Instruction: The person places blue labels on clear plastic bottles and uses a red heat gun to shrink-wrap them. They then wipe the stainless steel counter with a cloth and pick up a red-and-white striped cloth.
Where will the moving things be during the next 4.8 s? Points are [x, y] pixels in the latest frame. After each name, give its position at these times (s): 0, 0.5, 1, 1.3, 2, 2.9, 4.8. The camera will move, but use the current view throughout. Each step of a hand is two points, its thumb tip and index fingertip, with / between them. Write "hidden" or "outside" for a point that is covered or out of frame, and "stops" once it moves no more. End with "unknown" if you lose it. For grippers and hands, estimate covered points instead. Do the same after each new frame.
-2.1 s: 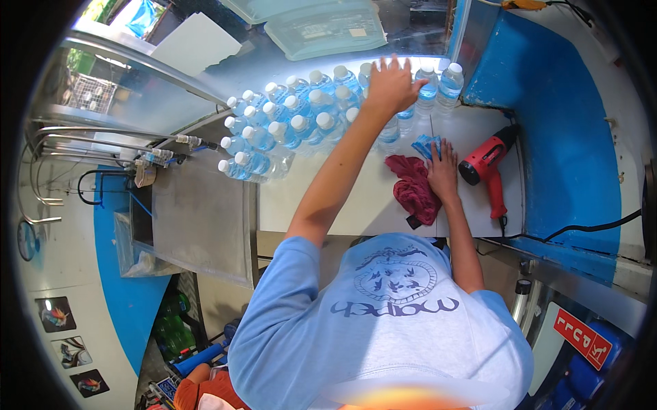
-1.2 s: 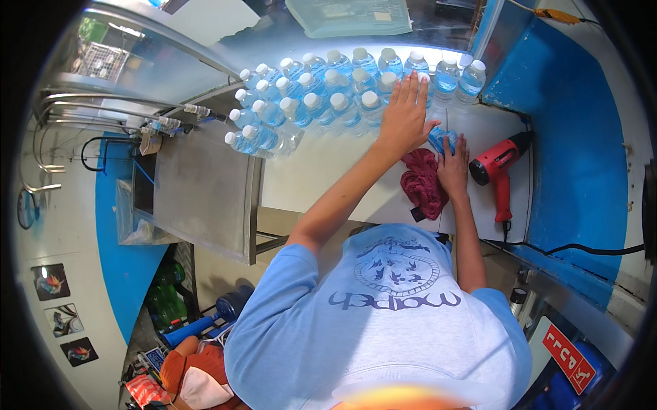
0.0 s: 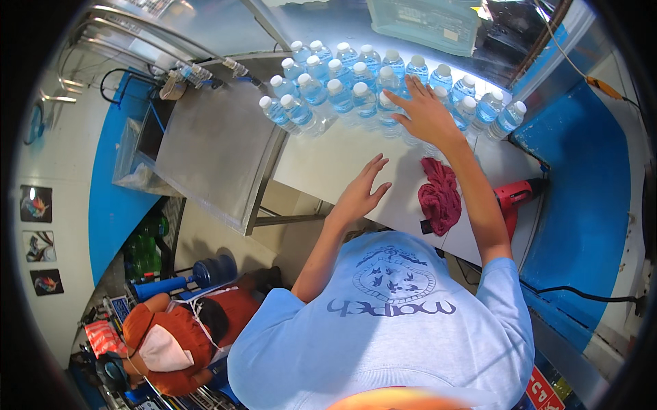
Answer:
left hand: [390, 187]/[388, 162] [394, 213]/[389, 188] [382, 237]/[372, 218] [375, 227]/[370, 208] [324, 233]/[323, 220] [352, 244]/[345, 237] [330, 258]/[325, 248]
right hand: [394, 114]/[385, 92] [369, 107]/[359, 85] [346, 106]/[332, 83] [354, 105]/[338, 84] [350, 88]/[352, 76] [310, 91]/[295, 84] [339, 182]/[337, 180]

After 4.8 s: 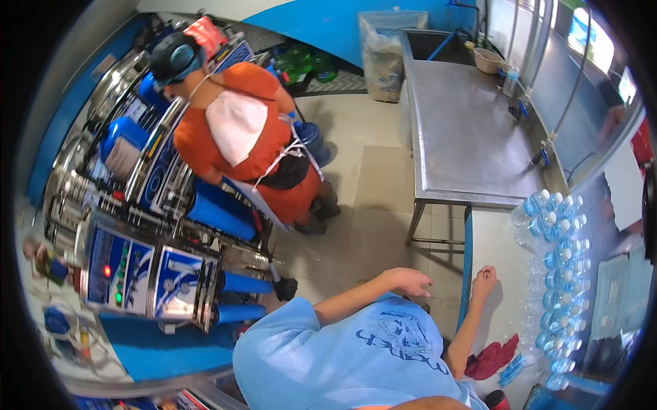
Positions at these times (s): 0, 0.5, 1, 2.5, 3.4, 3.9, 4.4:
pink-red wiping cloth: [493, 358] [493, 358] [497, 343] [492, 351] [491, 271] [511, 208] [449, 180]
stack of blue labels: [512, 369] [512, 369] [512, 369] [516, 393] [522, 392] stops
left hand: [428, 294]/[428, 282] [413, 300]/[421, 294] [450, 326]/[459, 319] [483, 343]/[489, 338] [440, 295]/[444, 286] [430, 251]/[435, 244] [402, 216]/[405, 212]
right hand: [479, 269]/[481, 267] [491, 374]/[496, 377] [499, 344]/[510, 346] [523, 396]/[524, 400] [467, 274]/[486, 266] [504, 204]/[514, 205] [427, 196]/[437, 182]

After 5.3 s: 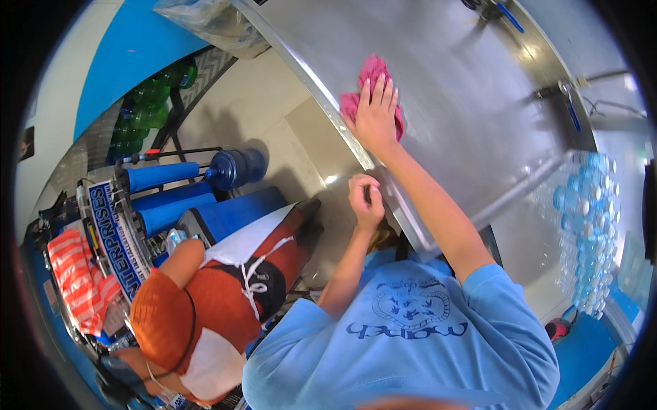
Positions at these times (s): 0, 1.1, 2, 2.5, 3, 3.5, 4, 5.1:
pink-red wiping cloth: [372, 100] [427, 53] [318, 3] [403, 38] [511, 247] [523, 265] [537, 147] [352, 73]
left hand: [375, 186]/[376, 184] [396, 177]/[396, 176] [369, 140]/[367, 135] [364, 130]/[364, 128] [393, 162]/[395, 158] [409, 186]/[411, 183] [406, 181]/[410, 178] [274, 49]/[276, 57]
right hand: [344, 113]/[369, 81] [428, 57]/[439, 52] [305, 14]/outside [415, 25]/[404, 25] [521, 242]/[518, 234] [520, 262]/[528, 258] [520, 142]/[536, 135] [326, 100]/[328, 78]

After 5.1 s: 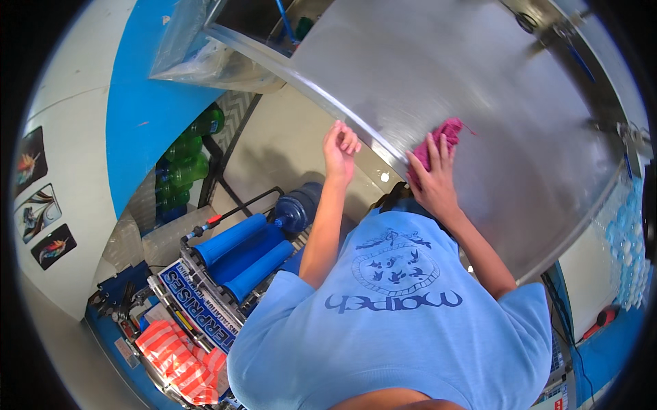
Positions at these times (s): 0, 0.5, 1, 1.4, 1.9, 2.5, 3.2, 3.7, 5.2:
pink-red wiping cloth: [436, 147] [314, 45] [303, 19] [315, 16] [305, 9] outside outside [303, 2] outside
left hand: [338, 123]/[345, 133] [255, 92]/[262, 97] [278, 26]/[276, 17] [276, 20]/[285, 15] [285, 24]/outside outside outside outside outside
right hand: [412, 174]/[411, 152] [291, 69]/[290, 60] [271, 19]/[288, 12] [305, 8]/[311, 1] outside outside outside [274, 14]/[266, 13] [253, 10]/[250, 8]

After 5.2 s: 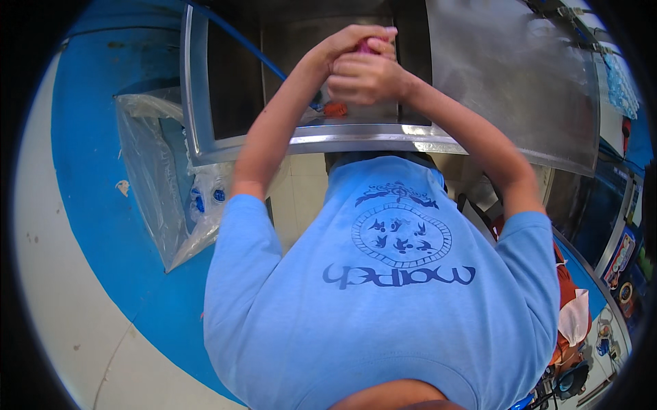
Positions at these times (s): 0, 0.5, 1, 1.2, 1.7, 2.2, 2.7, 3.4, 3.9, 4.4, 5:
pink-red wiping cloth: [364, 48] [389, 69] [368, 79] [424, 89] [479, 93] [551, 76] [559, 85] stops
left hand: [390, 30]/[380, 42] [398, 79]/[393, 73] [394, 72]/[384, 86] [430, 77]/[434, 86] [491, 122]/[491, 106] [409, 119]/[409, 104] [402, 117]/[403, 92] [422, 332]/[426, 333] [407, 404]/[410, 404] outside outside
right hand: [342, 84]/[340, 82] [356, 102]/[354, 98] [365, 126]/[365, 122] [425, 133]/[437, 129] [501, 142]/[516, 139] [564, 115]/[580, 113] [445, 216]/[470, 204] outside outside outside outside

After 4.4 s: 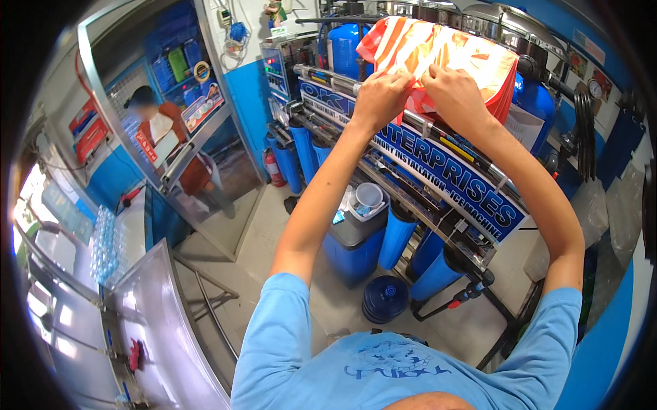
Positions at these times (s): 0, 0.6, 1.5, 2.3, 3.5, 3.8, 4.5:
red-and-white striped plastic bag: [439, 61] [439, 65] [214, 179] [255, 299] [150, 219] [145, 203] [145, 173]
metal-framed glass door: [185, 143] [185, 143] [185, 143] [185, 143] [180, 158] [178, 160] [172, 156]
left hand: [408, 91]/[412, 78] outside [120, 218]/[118, 213] [246, 305]/[240, 303] [129, 236]/[132, 232] [126, 200]/[125, 199] [136, 175]/[128, 176]
right hand: [434, 93]/[432, 87] [475, 21]/[475, 18] [359, 182]/[349, 171] [231, 283]/[235, 284] [171, 177]/[175, 177] [168, 176]/[169, 168] [165, 171]/[162, 167]

